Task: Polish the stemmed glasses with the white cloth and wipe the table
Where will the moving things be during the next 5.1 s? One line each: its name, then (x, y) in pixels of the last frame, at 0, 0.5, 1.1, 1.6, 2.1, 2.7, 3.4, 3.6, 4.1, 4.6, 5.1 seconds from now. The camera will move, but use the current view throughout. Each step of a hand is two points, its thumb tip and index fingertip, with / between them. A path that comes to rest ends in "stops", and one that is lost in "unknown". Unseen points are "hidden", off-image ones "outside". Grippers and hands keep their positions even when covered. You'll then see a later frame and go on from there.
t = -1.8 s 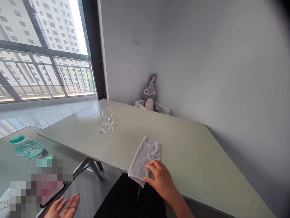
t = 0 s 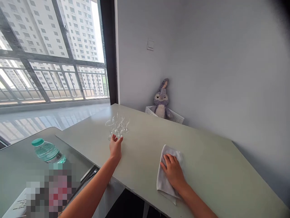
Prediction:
white cloth: (169, 171) (169, 173) (186, 146) (161, 145) (160, 157) (164, 152) (167, 156) (167, 152) (170, 148) (166, 144) (169, 142)
clear stemmed glass: (119, 129) (126, 126) (154, 136) (150, 138) (162, 146) (165, 143) (164, 148) (167, 144) (162, 148) (161, 146) (166, 141)
left hand: (122, 137)/(116, 133) (133, 131)/(126, 128) (157, 140)/(154, 130) (155, 141)/(155, 132) (157, 146)/(164, 140) (162, 148)/(163, 138) (164, 151)/(167, 145) (163, 145)/(168, 138) (164, 147)/(160, 153) (162, 151)/(157, 151) (164, 146)/(164, 135)
right hand: (162, 162)/(162, 156) (165, 157)/(164, 154) (204, 147)/(199, 143) (167, 146)/(163, 138) (164, 148)/(159, 148) (166, 147)/(164, 146) (168, 155)/(167, 153) (171, 147)/(168, 145) (174, 154)/(166, 153) (166, 156)/(163, 146) (180, 139)/(169, 137)

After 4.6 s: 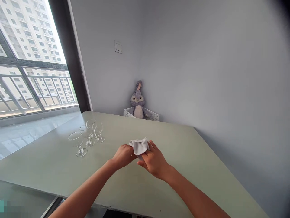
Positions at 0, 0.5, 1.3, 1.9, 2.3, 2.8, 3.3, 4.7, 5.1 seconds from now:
white cloth: (140, 147) (144, 143) (140, 159) (142, 174) (142, 174) (142, 174) (142, 174) (153, 150) (144, 156)
clear stemmed glass: (137, 150) (140, 144) (135, 141) (139, 137) (165, 135) (184, 132) stops
clear stemmed glass: (99, 134) (99, 134) (99, 134) (99, 134) (99, 134) (99, 134) (99, 134) (139, 141) (142, 149)
left hand: (138, 154)/(135, 156) (141, 148)/(139, 138) (141, 140)/(138, 139) (143, 138)/(139, 133) (143, 148)/(141, 139) (141, 151)/(141, 146) (115, 137)/(106, 136) (140, 146)/(137, 135) (140, 151)/(143, 140)
right hand: (140, 159)/(137, 149) (153, 138)/(144, 139) (140, 154)/(138, 151) (144, 150)/(142, 147) (160, 138)/(159, 140) (179, 137)/(179, 139) (175, 138)/(178, 139) (157, 146)/(150, 141) (143, 154)/(141, 156)

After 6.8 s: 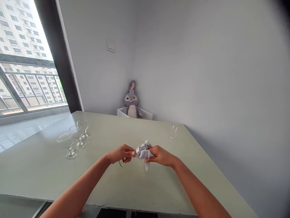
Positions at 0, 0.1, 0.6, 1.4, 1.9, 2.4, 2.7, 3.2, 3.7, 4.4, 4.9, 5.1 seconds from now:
white cloth: (145, 153) (147, 150) (140, 142) (139, 152) (143, 148) (141, 151) (137, 164) (136, 162) (143, 175) (143, 175) (143, 175) (141, 177)
clear stemmed glass: (137, 153) (136, 152) (136, 146) (139, 142) (131, 143) (129, 140) (133, 143) (128, 137) (141, 140) (167, 132) (167, 129) (165, 129)
left hand: (136, 154)/(136, 161) (134, 153)/(136, 159) (137, 154)/(136, 159) (137, 145)/(138, 137) (136, 141)/(132, 136) (134, 139)/(132, 137) (137, 140)/(130, 132) (134, 138)/(127, 130) (144, 143)/(138, 132) (142, 154)/(142, 147) (139, 150)/(138, 145) (114, 137)/(108, 135)
right hand: (146, 160)/(149, 162) (151, 153)/(152, 156) (140, 150)/(136, 148) (140, 145)/(137, 146) (146, 144)/(144, 148) (141, 149)/(139, 149) (142, 154)/(140, 159) (132, 173)/(131, 168) (142, 144)/(140, 145) (162, 135)/(164, 134) (161, 135)/(161, 136) (142, 163)/(140, 163)

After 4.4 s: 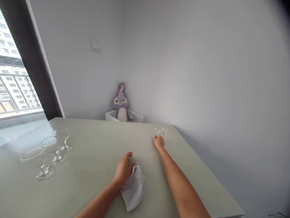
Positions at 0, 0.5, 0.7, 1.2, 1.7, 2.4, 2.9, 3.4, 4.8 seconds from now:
white cloth: (134, 188) (134, 188) (131, 190) (132, 177) (137, 169) (123, 167) (125, 171) (135, 169) (146, 146)
clear stemmed glass: (38, 162) (38, 162) (38, 162) (38, 162) (36, 161) (115, 156) (122, 159) (127, 169) (124, 155)
left hand: (132, 162)/(132, 154) (129, 158)/(129, 152) (100, 147)/(93, 145) unknown
right hand: (153, 138)/(155, 137) (152, 139)/(151, 139) (132, 174)/(130, 174) (132, 198)/(130, 199) (147, 158)/(144, 160) (137, 149)/(127, 150) (123, 166)/(124, 169) (136, 178)/(135, 178) (145, 159)/(141, 148)

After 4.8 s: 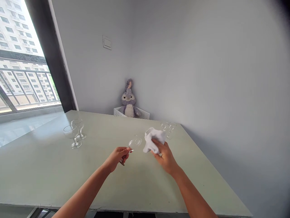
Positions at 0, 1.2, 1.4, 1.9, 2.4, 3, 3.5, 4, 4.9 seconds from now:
white cloth: (153, 140) (137, 162) (135, 159) (135, 157) (133, 165) (138, 174) (138, 174) (138, 174) (142, 181)
clear stemmed glass: (133, 145) (135, 147) (134, 147) (129, 143) (125, 144) (135, 142) (157, 132) stops
left hand: (130, 148)/(130, 157) (138, 147)/(135, 140) (138, 145)/(135, 141) (131, 139)/(133, 141) (127, 142)/(123, 138) (140, 144)/(134, 134) (132, 148)/(129, 143) (127, 146)/(125, 142) (84, 133)/(73, 134)
right hand: (152, 152)/(148, 141) (140, 152)/(133, 157) (141, 148)/(137, 154) (137, 162)/(134, 159) (138, 155)/(132, 161) (138, 146)/(137, 149) (155, 136)/(153, 138) (153, 136)/(153, 136) (147, 158)/(146, 164)

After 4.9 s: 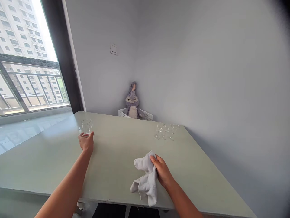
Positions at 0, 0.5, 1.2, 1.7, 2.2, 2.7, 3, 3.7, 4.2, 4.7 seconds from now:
white cloth: (147, 178) (150, 165) (144, 160) (140, 169) (138, 168) (143, 166) (142, 164) (143, 147) (142, 149) (135, 165)
clear stemmed glass: (85, 132) (131, 146) (139, 157) (136, 164) (132, 166) (135, 165) (142, 156) (138, 154) (139, 149) (136, 150)
left hand: (93, 132)/(83, 133) (134, 150)/(129, 142) (138, 159)/(142, 149) (139, 165)/(135, 172) (134, 165)/(132, 171) (136, 168)/(136, 170) (139, 159)/(138, 154) (136, 160)/(134, 165) (136, 154)/(138, 144) (138, 149)/(140, 145)
right hand: (151, 156)/(151, 162) (161, 150)/(159, 150) (140, 165)/(138, 166) (143, 176)/(140, 173) (139, 176)/(137, 174) (144, 175)/(141, 175) (144, 165)/(140, 160) (139, 162)/(135, 156) (150, 148)/(140, 146) (139, 155)/(136, 160)

